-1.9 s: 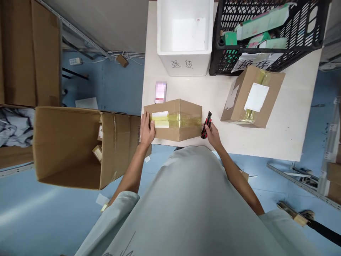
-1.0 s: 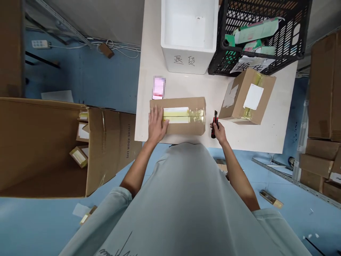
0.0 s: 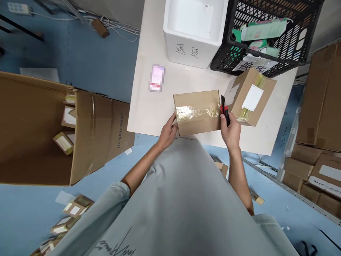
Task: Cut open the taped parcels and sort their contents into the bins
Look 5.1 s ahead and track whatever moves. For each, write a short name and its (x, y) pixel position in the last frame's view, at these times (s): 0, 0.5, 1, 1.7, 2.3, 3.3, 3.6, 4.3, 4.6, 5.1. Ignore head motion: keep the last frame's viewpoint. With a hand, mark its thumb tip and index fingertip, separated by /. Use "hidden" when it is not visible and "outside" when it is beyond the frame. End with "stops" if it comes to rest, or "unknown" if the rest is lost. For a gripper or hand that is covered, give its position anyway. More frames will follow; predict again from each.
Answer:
taped cardboard parcel: (197, 113) (196, 112) (194, 111) (193, 111) (196, 113) (195, 112) (195, 111) (194, 112) (194, 112) (175, 112)
red and black utility knife: (225, 111) (201, 125) (181, 122) (177, 120) (180, 133) (224, 122) (220, 121) (220, 120) (220, 127) (222, 125)
left hand: (177, 122)/(179, 110) (182, 101)/(182, 95) (179, 102)/(181, 96) (178, 102)/(182, 97) (179, 100)/(182, 97) (212, 115)/(216, 113) (213, 114)/(216, 112) (214, 113)/(217, 112) (213, 113)/(219, 111) (183, 118)/(189, 108)
right hand: (223, 114)/(220, 118) (197, 129)/(199, 123) (179, 125)/(182, 117) (177, 127)/(180, 123) (180, 141)/(183, 133) (223, 126)/(221, 122) (221, 125)/(220, 118) (218, 130)/(225, 118) (220, 136)/(225, 127) (222, 120)/(217, 126)

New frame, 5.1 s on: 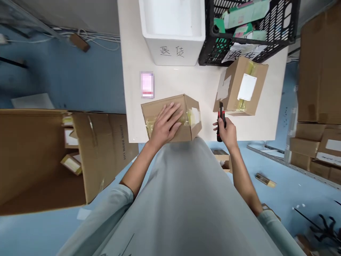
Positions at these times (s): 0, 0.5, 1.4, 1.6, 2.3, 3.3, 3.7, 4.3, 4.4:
taped cardboard parcel: (172, 119) (164, 123) (191, 121) (190, 121) (190, 120) (194, 121) (185, 124) stops
red and black utility knife: (221, 122) (199, 123) (193, 124) (180, 123) (176, 124) (223, 124) (219, 124) (212, 126) (213, 125)
left hand: (180, 123)/(185, 111) (148, 134)/(143, 119) (172, 126)/(173, 116) (171, 126)/(173, 116) (171, 126)/(173, 116) (176, 122)/(170, 115) (163, 122)/(156, 116) (173, 131)/(173, 116) (173, 130)/(173, 115)
right hand: (220, 117)/(216, 122) (197, 117)/(198, 124) (193, 127)/(192, 121) (183, 126)/(181, 121) (183, 125)/(178, 121) (223, 125)/(218, 123) unknown

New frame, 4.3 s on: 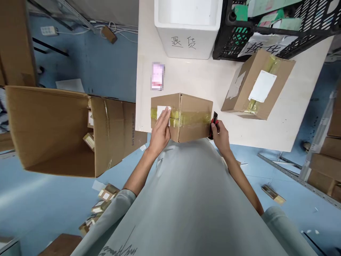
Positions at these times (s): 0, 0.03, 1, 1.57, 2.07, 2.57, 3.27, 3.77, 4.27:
taped cardboard parcel: (181, 117) (181, 117) (189, 113) (186, 112) (190, 115) (194, 115) (190, 115) stops
red and black utility knife: (214, 125) (214, 125) (180, 126) (173, 121) (173, 128) (174, 130) (175, 130) (180, 133) (170, 131)
left hand: (170, 124)/(172, 109) (169, 124)/(172, 108) (173, 103)/(175, 94) (172, 104)/(174, 95) (172, 103)/(175, 96) (173, 104)/(175, 96) (174, 103)/(172, 96) (175, 122)/(173, 100) (173, 120)/(171, 98)
right hand: (213, 123)/(211, 125) (214, 123)/(212, 125) (176, 128)/(181, 120) (169, 125)/(177, 120) (174, 134)/(179, 128) (176, 140)/(178, 130) (185, 138)/(175, 126) (183, 139)/(182, 129) (175, 143)/(173, 128)

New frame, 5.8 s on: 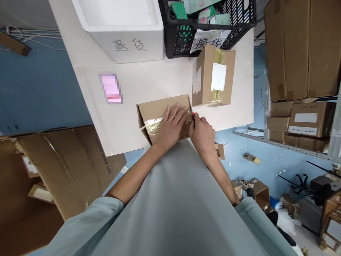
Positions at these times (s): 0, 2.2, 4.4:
red and black utility knife: (193, 118) (195, 121) (202, 128)
left hand: (185, 122)/(190, 113) (134, 130)/(136, 121) (145, 134)/(145, 123)
right hand: (195, 122)/(196, 115) (190, 119)/(189, 122) (190, 116)/(198, 121)

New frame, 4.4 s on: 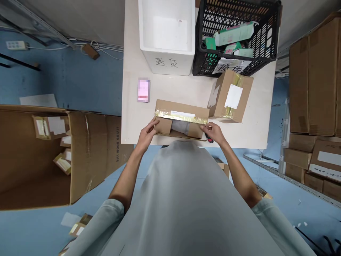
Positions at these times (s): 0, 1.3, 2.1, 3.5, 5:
green and pink product box: hidden hidden (194, 123) (190, 120) (198, 100)
left hand: (158, 131)/(160, 121) (177, 132)/(182, 124) (158, 125)/(160, 113) (185, 126)/(189, 115) (192, 119)/(183, 102)
right hand: (200, 124)/(206, 131) (190, 121)/(186, 115) (202, 136)/(204, 121) (200, 136)/(199, 123) (208, 82)/(212, 69)

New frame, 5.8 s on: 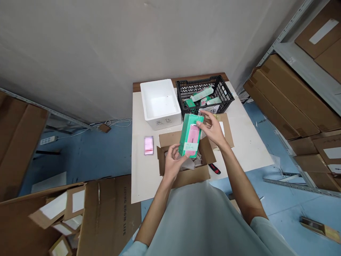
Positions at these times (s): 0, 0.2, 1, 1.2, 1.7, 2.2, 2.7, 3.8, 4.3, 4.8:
taped cardboard parcel: (185, 158) (185, 158) (185, 158) (185, 158) (185, 158) (185, 158) (185, 158) (185, 158) (183, 158) (182, 164)
green and pink product box: (191, 135) (193, 135) (193, 134) (194, 135) (196, 140) (192, 135) (196, 137) (185, 100) stops
left hand: (190, 154)/(181, 146) (194, 154)/(184, 146) (191, 153)/(180, 142) (197, 155)/(183, 142) (197, 157)/(190, 151) (200, 150)/(188, 144) (203, 142)/(196, 140) (186, 119)/(179, 118) (155, 166)/(158, 167) (168, 173)/(166, 166)
right hand: (196, 122)/(197, 112) (193, 122)/(195, 116) (198, 121)/(200, 110) (195, 122)/(197, 114) (203, 123)/(201, 117) (199, 134)/(206, 119) (211, 133)/(209, 126) (208, 118)/(203, 117) (208, 157)/(206, 156) (201, 170)/(202, 161)

